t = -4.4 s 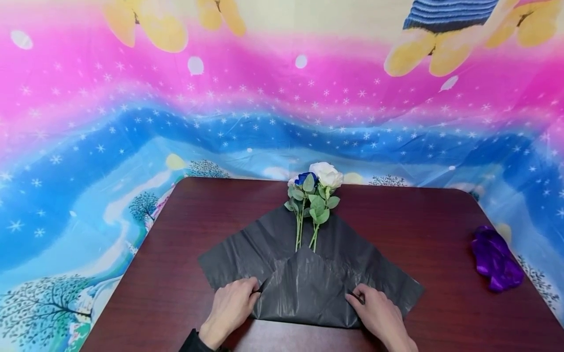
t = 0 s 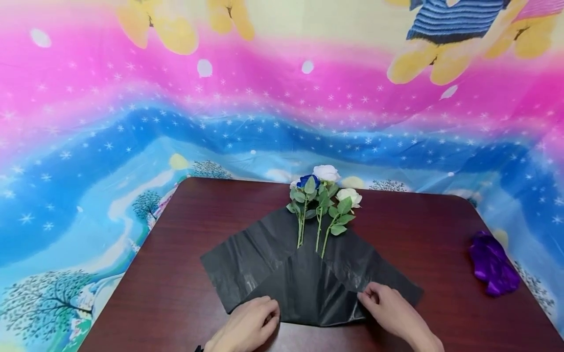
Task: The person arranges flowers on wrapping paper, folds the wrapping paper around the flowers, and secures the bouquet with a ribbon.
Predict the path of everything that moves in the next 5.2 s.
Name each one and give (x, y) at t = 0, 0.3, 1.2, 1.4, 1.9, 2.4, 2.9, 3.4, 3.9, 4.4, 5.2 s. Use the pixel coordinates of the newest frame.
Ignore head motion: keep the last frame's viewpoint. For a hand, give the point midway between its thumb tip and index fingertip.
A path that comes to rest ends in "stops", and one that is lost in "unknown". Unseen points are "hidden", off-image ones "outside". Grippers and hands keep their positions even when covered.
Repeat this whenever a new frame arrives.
black wrapping paper: (309, 274) (306, 273) (307, 273) (307, 273) (307, 271) (307, 271) (313, 269) (320, 269) (331, 270) (331, 271) (337, 273)
left hand: (277, 321) (264, 315) (209, 283) (208, 285) (207, 294) (237, 287) (262, 286) (286, 288) (310, 300) (318, 306) (316, 317)
right hand: (361, 302) (348, 296) (315, 291) (312, 289) (309, 286) (307, 285) (307, 285) (307, 282) (312, 274) (335, 266) (321, 297)

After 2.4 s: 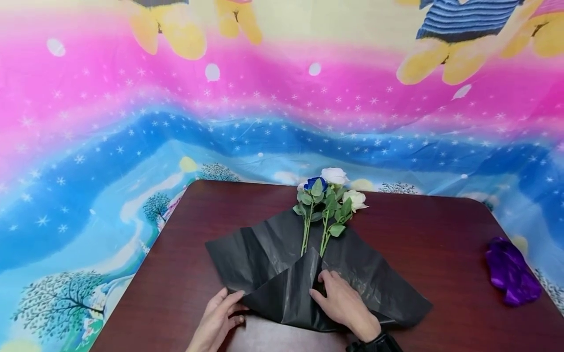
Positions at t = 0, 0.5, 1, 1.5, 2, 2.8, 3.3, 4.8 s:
black wrapping paper: (315, 275) (321, 273) (328, 273) (339, 274) (339, 275) (345, 278) stops
left hand: (244, 290) (269, 290) (293, 292) (317, 304) (326, 311) (324, 322) (307, 317) (299, 246)
right hand: (314, 289) (314, 289) (314, 286) (319, 278) (343, 270) (329, 302) (323, 317) (317, 319)

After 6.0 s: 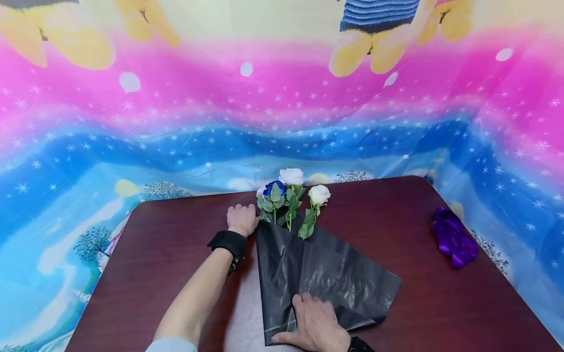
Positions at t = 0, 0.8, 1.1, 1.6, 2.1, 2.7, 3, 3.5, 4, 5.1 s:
black wrapping paper: (312, 280) (313, 281) (313, 281) (314, 281) (315, 283) (315, 283) (315, 283) (315, 282) (316, 280) (281, 275)
left hand: (254, 216) (287, 265) (297, 281) (294, 296) (296, 310) (299, 312) (301, 311) (304, 311) (309, 314) (282, 291)
right hand: (287, 328) (286, 323) (292, 324) (303, 315) (328, 309) (375, 301) (394, 301) (392, 299) (377, 296) (281, 282)

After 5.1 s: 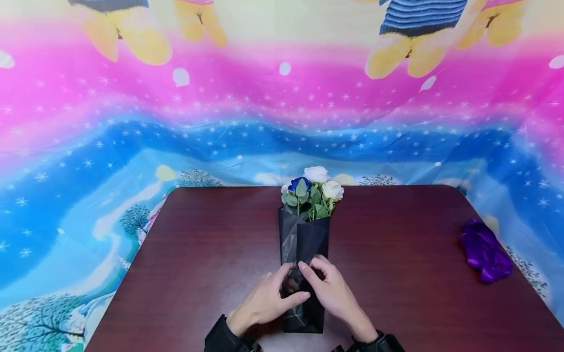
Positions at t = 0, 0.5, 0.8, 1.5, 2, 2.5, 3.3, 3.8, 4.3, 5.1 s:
left hand: (304, 281) (279, 269) (268, 269) (259, 274) (301, 302) (305, 278) (312, 276) (319, 280) (314, 284) (315, 287)
right hand: (304, 272) (287, 278) (281, 280) (298, 284) (303, 281) (314, 284) (312, 329) outside (320, 302) (323, 276)

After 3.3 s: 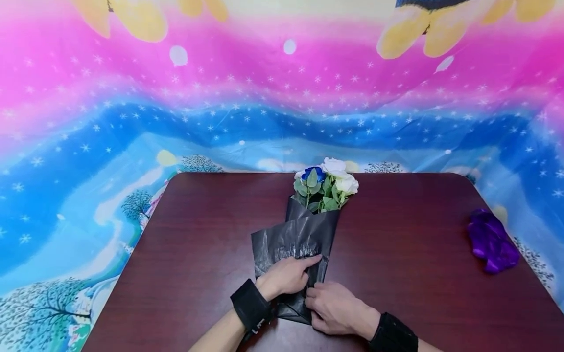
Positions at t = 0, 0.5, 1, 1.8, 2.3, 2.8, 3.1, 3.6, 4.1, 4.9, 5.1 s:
left hand: (314, 265) (321, 269) (316, 273) (317, 276) (316, 277) (316, 276) (317, 275) (316, 276) (312, 271) (300, 264) (299, 263)
right hand: (313, 317) (314, 340) (322, 291) (325, 265) (330, 244) (331, 227) (332, 216) (335, 215) (346, 225) (339, 245) (340, 247)

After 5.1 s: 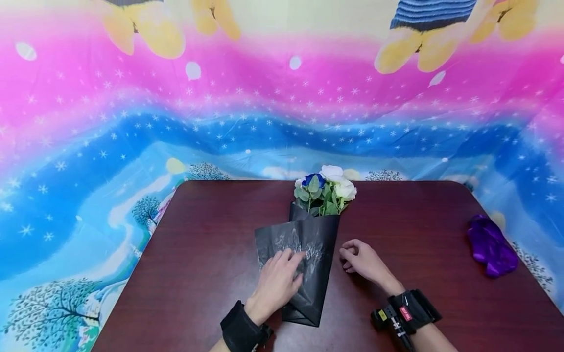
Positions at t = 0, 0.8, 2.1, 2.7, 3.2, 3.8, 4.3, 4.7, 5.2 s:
black wrapping paper: (303, 261) (303, 262) (302, 261) (297, 262) (301, 261) (312, 252) stops
bunch of white, blue and pink roses: (323, 194) (323, 194) (320, 191) (310, 182) (315, 184) (323, 161) (324, 155) (321, 153) (326, 153)
left hand: (303, 264) (302, 264) (289, 268) (289, 269) (288, 268) (299, 257) (303, 261) (305, 256) (308, 256)
right hand: (342, 250) (333, 259) (316, 254) (305, 246) (310, 244) (318, 230) (316, 232) (316, 235) (322, 236)

